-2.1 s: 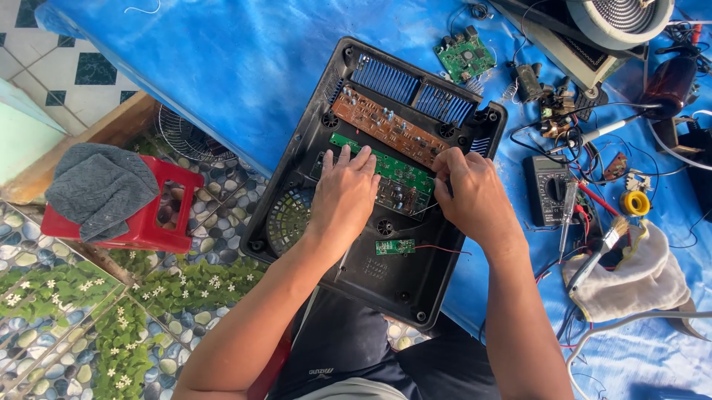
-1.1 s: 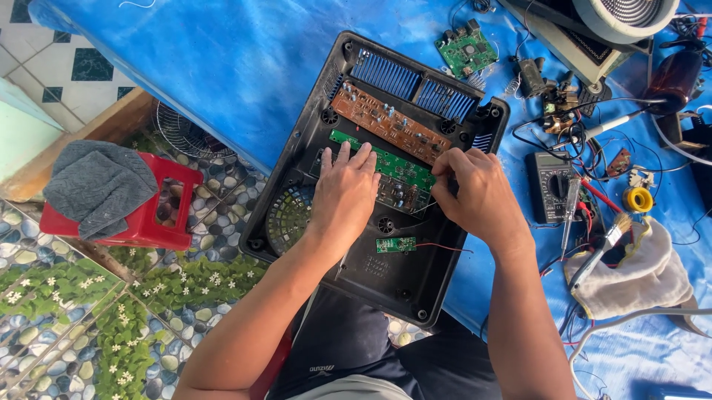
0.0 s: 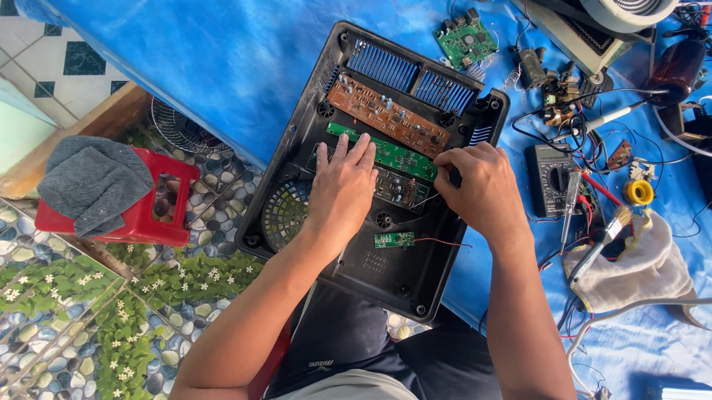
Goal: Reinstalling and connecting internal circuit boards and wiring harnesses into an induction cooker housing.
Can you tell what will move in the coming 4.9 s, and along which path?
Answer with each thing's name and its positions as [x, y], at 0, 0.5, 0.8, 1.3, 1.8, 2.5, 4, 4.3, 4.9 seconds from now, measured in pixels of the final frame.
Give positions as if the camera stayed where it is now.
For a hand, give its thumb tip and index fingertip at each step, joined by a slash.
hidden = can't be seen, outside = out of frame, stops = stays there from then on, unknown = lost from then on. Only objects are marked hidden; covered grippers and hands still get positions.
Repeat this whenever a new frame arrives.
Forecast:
left hand: [372, 172]/[371, 151] [371, 172]/[370, 151] [371, 172]/[370, 151] [373, 165]/[380, 141] [409, 150]/[420, 139] [431, 154]/[417, 152] [414, 145]/[405, 161] stops
right hand: [440, 171]/[439, 165] [438, 176]/[440, 168] [439, 177]/[439, 168] [433, 176]/[434, 165] [435, 171]/[436, 167] [442, 173]/[442, 167] [442, 186]/[447, 176] stops

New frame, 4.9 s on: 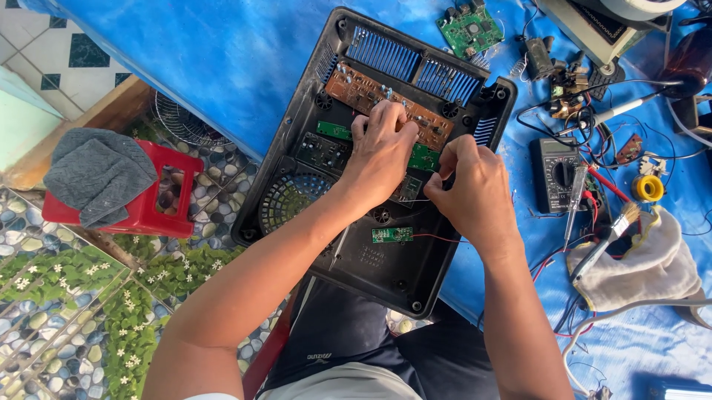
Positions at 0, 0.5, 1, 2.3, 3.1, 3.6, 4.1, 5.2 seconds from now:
right hand: [440, 179]/[444, 164] [437, 176]/[437, 169] [435, 177]/[425, 173] [438, 179]/[433, 168] [430, 172]/[430, 175] [426, 183]/[425, 179] [423, 186]/[425, 183] [437, 182]/[437, 178]

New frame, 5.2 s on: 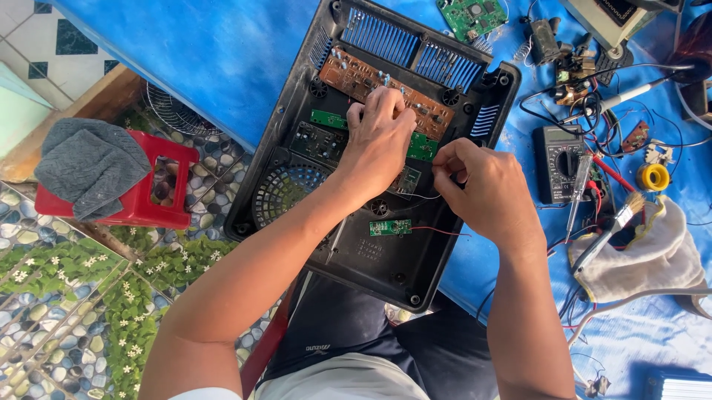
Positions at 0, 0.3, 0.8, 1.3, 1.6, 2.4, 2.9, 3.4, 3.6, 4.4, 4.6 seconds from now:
right hand: [437, 173]/[436, 169] [444, 177]/[432, 166] [430, 170]/[434, 169] [438, 167]/[434, 164] [440, 178]/[438, 164] [435, 169]/[436, 163] [440, 164]/[436, 165] [435, 166]/[431, 165] [435, 166]/[430, 165] [437, 170]/[444, 153] [436, 172]/[447, 153]

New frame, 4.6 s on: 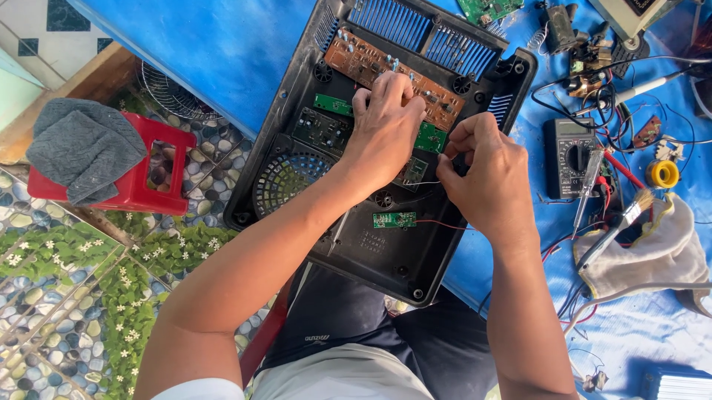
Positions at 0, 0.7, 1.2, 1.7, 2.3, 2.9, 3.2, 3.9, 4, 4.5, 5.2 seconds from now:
long green circuit board: [380, 120] [379, 119] [380, 118] [379, 118] [382, 118] [384, 112] [387, 111] [388, 127] [387, 126] [376, 120] [365, 128]
left hand: [419, 112]/[408, 128] [420, 110]/[410, 125] [420, 110]/[410, 126] [419, 111]/[412, 125] [426, 112]/[417, 123] [423, 113]/[430, 114] [428, 113]/[435, 112] [432, 123]/[438, 118] [430, 120]/[436, 115] [427, 99]/[416, 111] [414, 110]/[409, 116]
right hand: [445, 163]/[458, 143] [445, 162]/[456, 142] [443, 158]/[456, 140] [442, 156]/[455, 140] [448, 156]/[456, 138] [448, 155]/[462, 132] [446, 152]/[470, 126] [449, 152]/[469, 128] [448, 152]/[469, 129] [446, 157]/[442, 153] [441, 160]/[452, 148]

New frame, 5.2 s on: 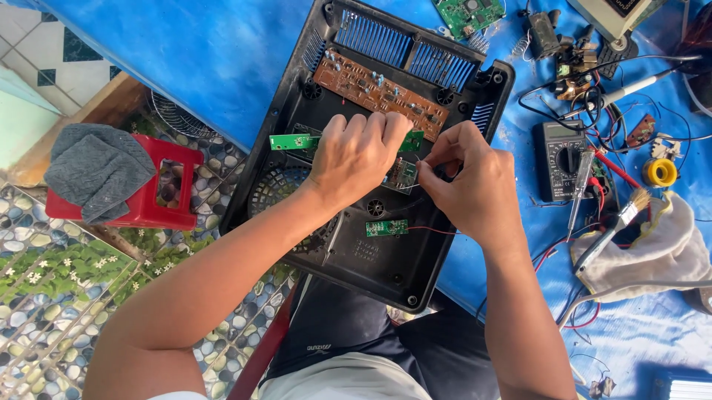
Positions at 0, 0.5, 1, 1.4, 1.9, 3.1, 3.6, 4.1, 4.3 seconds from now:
long green circuit board: [347, 141] [356, 146] [360, 148] [361, 147] [347, 139] stops
left hand: [393, 122]/[389, 127] [398, 132]/[398, 133] [404, 140]/[403, 140] [405, 140]/[406, 138] [394, 120]/[391, 121] [382, 118]/[386, 120] stops
right hand: [425, 168]/[434, 157] [425, 167]/[443, 155] [423, 164]/[444, 155] [422, 162]/[443, 155] [421, 155]/[427, 149] stops

